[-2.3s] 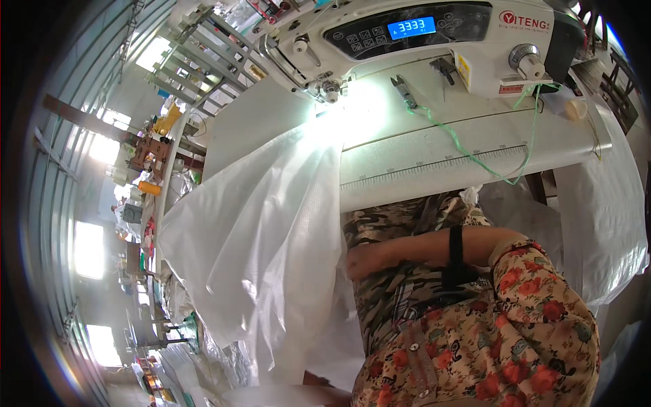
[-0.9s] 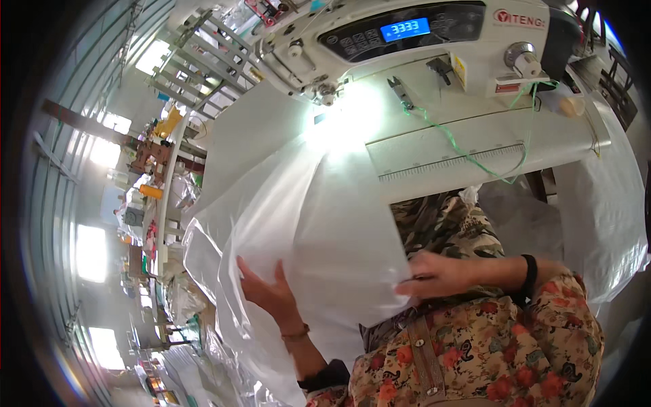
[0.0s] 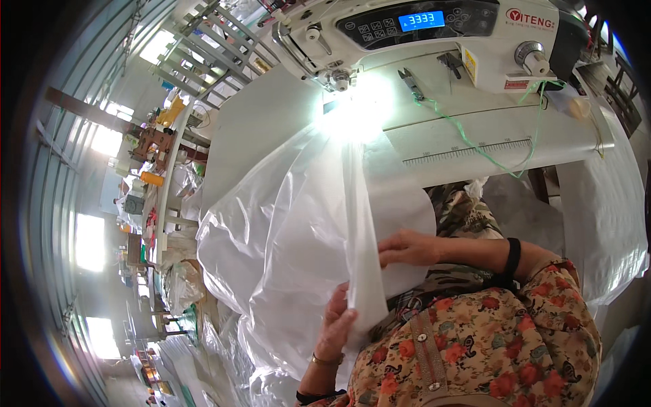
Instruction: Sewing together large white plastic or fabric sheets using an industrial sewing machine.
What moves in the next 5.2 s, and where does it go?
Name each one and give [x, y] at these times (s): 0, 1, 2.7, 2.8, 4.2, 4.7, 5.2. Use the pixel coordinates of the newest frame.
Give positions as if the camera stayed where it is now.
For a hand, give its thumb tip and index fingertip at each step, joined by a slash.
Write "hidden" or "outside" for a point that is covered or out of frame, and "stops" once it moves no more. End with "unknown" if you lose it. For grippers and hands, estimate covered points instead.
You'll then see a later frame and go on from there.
large white plastic sheet: [300, 232] [310, 223] [299, 237] [297, 237] [303, 243] stops
left hand: [354, 309]/[353, 281] [320, 285]/[291, 265] [180, 306]/[169, 324] [174, 295]/[159, 311] [357, 264]/[355, 260] [352, 258]/[354, 262] [377, 259]/[373, 256]
right hand: [381, 264]/[373, 263] [360, 299]/[362, 297] [362, 264]/[365, 274] [361, 264]/[364, 275] [362, 264]/[365, 265] [382, 273]/[387, 260] [427, 221]/[432, 222]

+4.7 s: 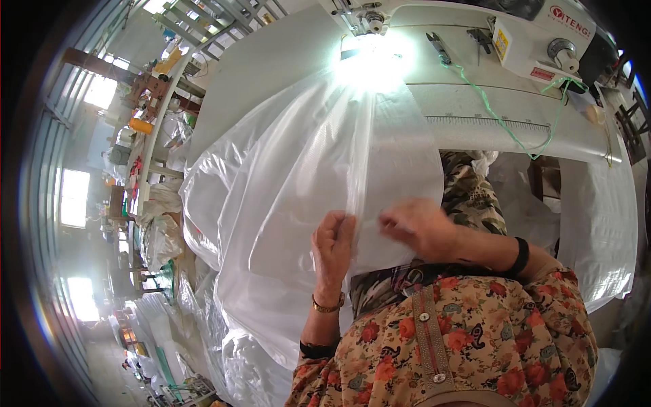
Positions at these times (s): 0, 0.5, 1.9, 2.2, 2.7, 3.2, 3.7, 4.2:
large white plastic sheet: [297, 195] [300, 196] [295, 183] [294, 168] [305, 178] [280, 173] [279, 175] [274, 177]
left hand: [351, 216]/[353, 221] [383, 217]/[379, 214] [381, 233]/[377, 232] [387, 217]/[385, 216] [324, 86]/[317, 75] [379, 76]/[362, 84] [376, 81]/[370, 83] [366, 85]/[371, 88]
right hand: [383, 236]/[390, 222] [431, 189]/[435, 192] [397, 215]/[395, 208] [393, 149]/[386, 136] [394, 153]/[388, 141] [393, 151]/[390, 142] [391, 147]/[386, 138] [382, 70]/[382, 58]

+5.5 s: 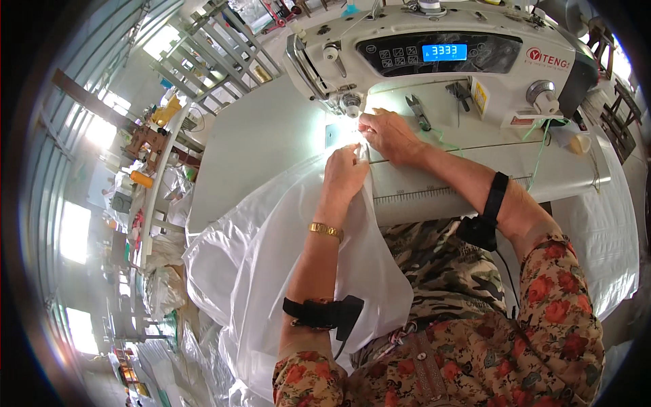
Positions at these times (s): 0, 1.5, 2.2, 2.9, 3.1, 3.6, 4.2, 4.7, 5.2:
large white plastic sheet: [277, 259] [278, 255] [300, 273] [287, 282] [286, 283] [276, 281] [280, 272] [278, 292] [278, 292]
left hand: [361, 160]/[357, 142] [363, 152]/[356, 143] [383, 305]/[373, 304] [376, 307]/[371, 299] [373, 307]/[372, 303] [342, 308]/[342, 310] [368, 319]/[369, 317] [360, 325]/[355, 307] [362, 308]/[347, 296]
right hand: [364, 138]/[363, 133] [374, 151]/[381, 151] [402, 290]/[406, 287] [388, 321]/[398, 313] [381, 335]/[386, 325] [369, 310]/[378, 303] [384, 289]/[381, 282] [362, 232]/[360, 226] [365, 282]/[358, 268]

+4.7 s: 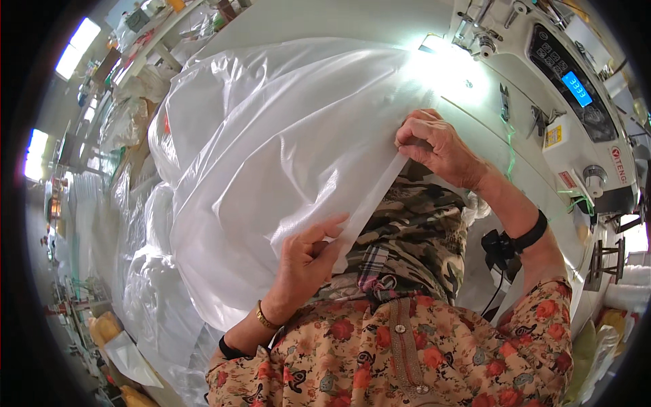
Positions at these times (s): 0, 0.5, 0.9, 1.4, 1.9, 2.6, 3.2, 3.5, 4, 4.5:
large white plastic sheet: [270, 158] [269, 157] [269, 145] [275, 142] [281, 142] [321, 100] [310, 77] [289, 79] [289, 115] [273, 106]
left hand: [336, 246]/[343, 222] [356, 228]/[349, 204] [339, 211]/[337, 208] [322, 211]/[331, 194] [351, 229]/[364, 220] [380, 201]/[376, 201] [424, 114]/[425, 112] [433, 89]/[428, 82] [281, 247]/[272, 226] [171, 104]/[151, 96]
right hand: [404, 151]/[405, 144] [374, 202]/[376, 183] [400, 145]/[416, 134] [418, 115]/[430, 102] [430, 92]/[440, 78] [428, 97]/[444, 88] [430, 96]/[435, 95] [438, 94]/[440, 84] [442, 86]/[441, 74] [431, 148]/[431, 137]

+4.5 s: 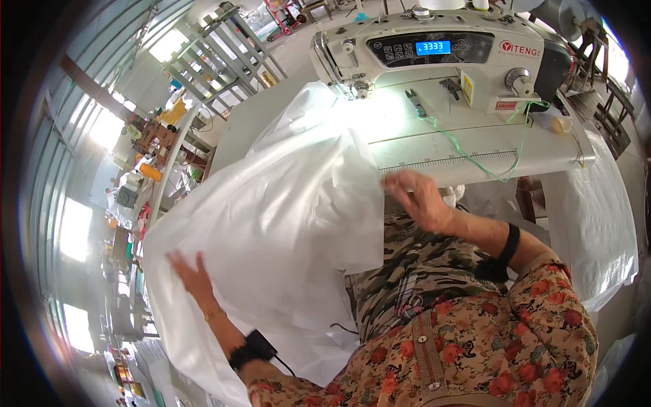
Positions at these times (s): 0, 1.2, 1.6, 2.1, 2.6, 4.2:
large white plastic sheet: [275, 229] [306, 215] [309, 228] [312, 223] [306, 221] [295, 229]
left hand: [202, 260]/[182, 259] [256, 247]/[253, 245] [358, 291]/[343, 284] [309, 346]/[295, 334] [339, 331]/[337, 323] [351, 259]/[355, 257]
right hand: [391, 187]/[387, 179] [437, 267]/[440, 266] [406, 273]/[409, 264] [364, 276]/[359, 278] [364, 334]/[365, 333] [371, 169]/[366, 158]

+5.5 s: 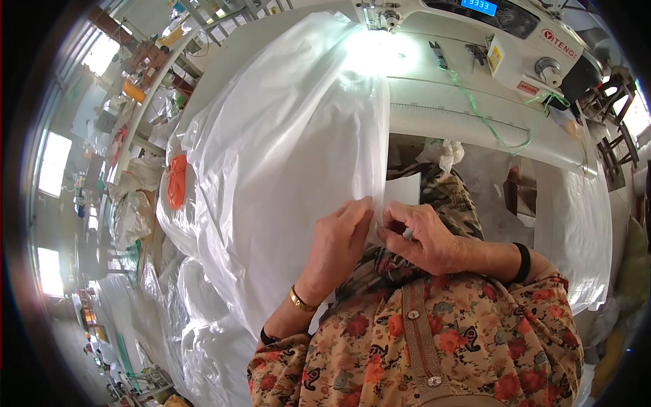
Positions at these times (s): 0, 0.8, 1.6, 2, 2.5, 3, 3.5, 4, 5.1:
large white plastic sheet: [280, 163] [267, 145] [276, 165] [274, 177] [271, 173] [274, 166] [291, 138] [293, 119] [274, 104]
left hand: [369, 214]/[370, 203] [280, 174]/[282, 175] [355, 224]/[355, 223] [351, 229]/[350, 212] [347, 208]/[344, 207] [341, 214]/[341, 198] [370, 218]/[377, 213] [368, 199]/[370, 196] [375, 67]/[366, 70]
right hand: [382, 236]/[388, 229] [351, 154]/[354, 140] [373, 175]/[372, 167] [367, 196]/[365, 185] [368, 164]/[372, 152] [376, 130]/[378, 118] [370, 90]/[374, 72] [371, 96]/[382, 74] [383, 82]/[377, 59]

